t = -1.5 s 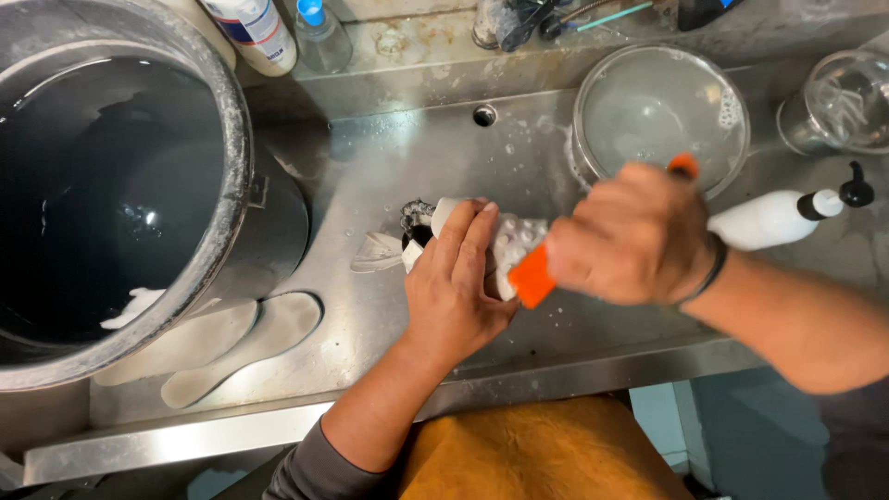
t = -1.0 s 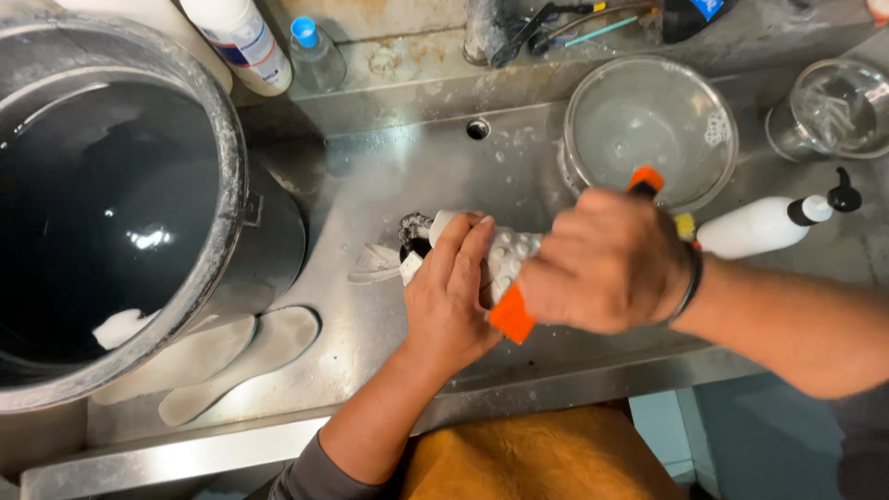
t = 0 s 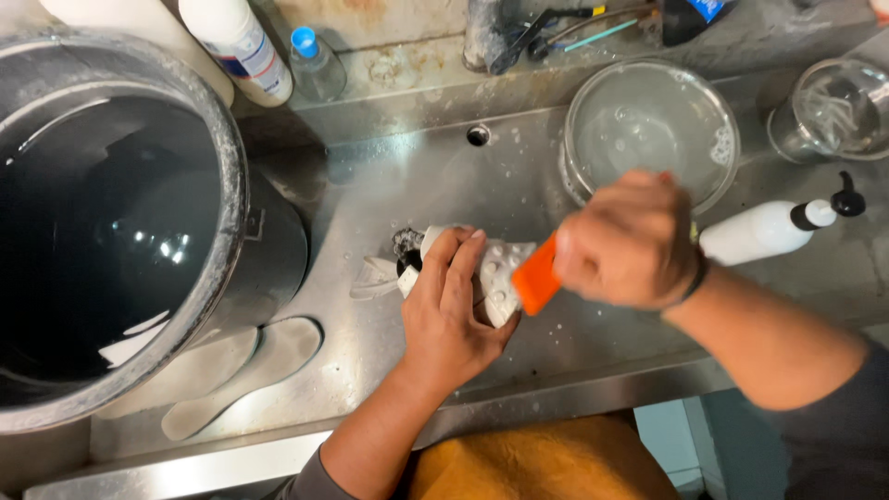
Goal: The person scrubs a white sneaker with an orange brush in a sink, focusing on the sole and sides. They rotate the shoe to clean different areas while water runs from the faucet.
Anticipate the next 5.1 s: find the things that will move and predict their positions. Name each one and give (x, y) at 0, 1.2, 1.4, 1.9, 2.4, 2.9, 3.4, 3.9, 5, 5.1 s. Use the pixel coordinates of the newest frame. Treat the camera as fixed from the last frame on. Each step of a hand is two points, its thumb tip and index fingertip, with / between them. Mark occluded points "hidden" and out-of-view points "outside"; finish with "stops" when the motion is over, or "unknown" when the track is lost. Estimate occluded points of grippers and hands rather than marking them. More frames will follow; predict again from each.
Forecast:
white sneaker: (472, 274) (479, 287) (467, 289) (460, 290) (448, 278) (464, 267) (468, 267) (472, 262) stops
orange scrub brush with black grip: (553, 264) (604, 212) (539, 300) (543, 299) (577, 230) (561, 259) (522, 297) (509, 305) (507, 328) (523, 294)
left hand: (512, 295)/(481, 239) (504, 332)/(478, 266) (493, 332)/(478, 274) (486, 334)/(468, 282) (466, 342)/(437, 294) (440, 344)/(441, 314) (448, 354)/(443, 321) (458, 347)/(453, 318) (456, 351)/(459, 316) (462, 356)/(457, 313)
right hand: (558, 231)/(581, 251) (615, 173)/(651, 208) (542, 252)/(569, 277) (559, 251)/(585, 280) (579, 206)/(607, 227) (566, 263)/(553, 237) (519, 305)/(504, 280) (510, 314)/(496, 286) (511, 348)/(500, 311) (525, 310)/(519, 276)

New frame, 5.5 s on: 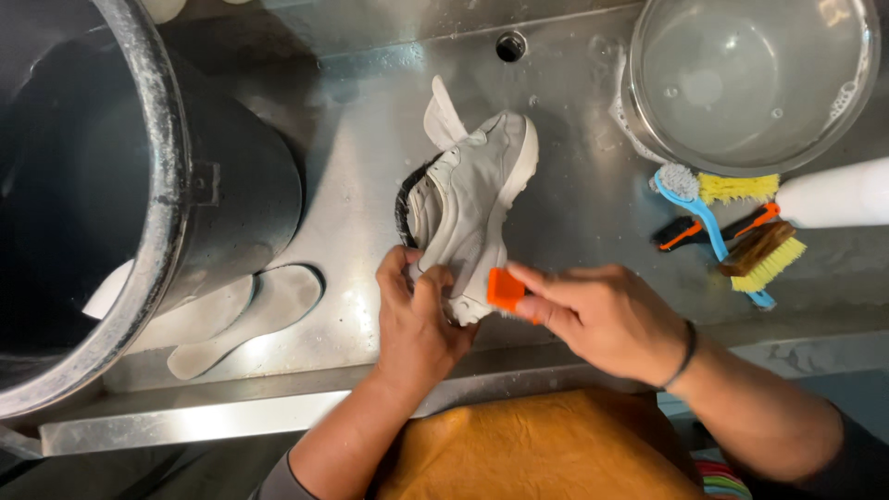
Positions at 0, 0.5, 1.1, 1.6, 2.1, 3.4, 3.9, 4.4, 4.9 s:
white sneaker: (472, 208) (434, 199) (451, 190) (492, 208) (475, 206) stops
orange scrub brush with black grip: (524, 296) (737, 101) (544, 252) (730, 100) (585, 249) (512, 256) (502, 265) (510, 249) (510, 246)
left hand: (469, 311)/(444, 284) (426, 318)/(390, 279) (441, 248)/(407, 217) (463, 260)/(438, 248) (458, 256)/(435, 263) (447, 249)/(434, 267) (451, 251)/(443, 263) (450, 255)/(444, 264) (443, 253)/(437, 263)
right hand: (520, 303)/(500, 269) (726, 105)/(759, 52) (552, 257)/(532, 228) (723, 101)/(739, 61) (589, 212)/(542, 206) (504, 267)/(486, 234) (495, 288)/(479, 247) (503, 272)/(487, 230) (504, 267)/(493, 227)

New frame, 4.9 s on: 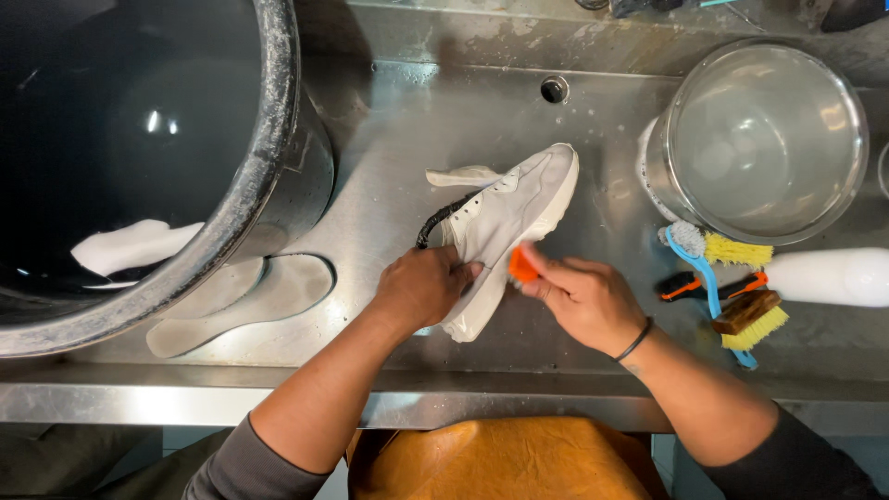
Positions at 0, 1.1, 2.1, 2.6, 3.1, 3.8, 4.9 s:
white sneaker: (510, 229) (500, 227) (514, 238) (511, 239) (504, 234) (499, 235) (473, 227)
orange scrub brush with black grip: (536, 269) (545, 247) (531, 290) (535, 293) (557, 254) (551, 251) (510, 265)
left hand: (471, 267)/(458, 276) (468, 260)/(449, 274) (481, 277)/(470, 278) (478, 277)/(466, 276) (475, 270)/(461, 276) (476, 268)/(460, 274) (457, 258)/(438, 257)
right hand: (527, 289)/(523, 249) (539, 262)/(534, 230) (523, 306)/(515, 266) (525, 305)/(514, 272) (545, 268)/(544, 238) (548, 264)/(541, 233) (512, 280)/(495, 246)

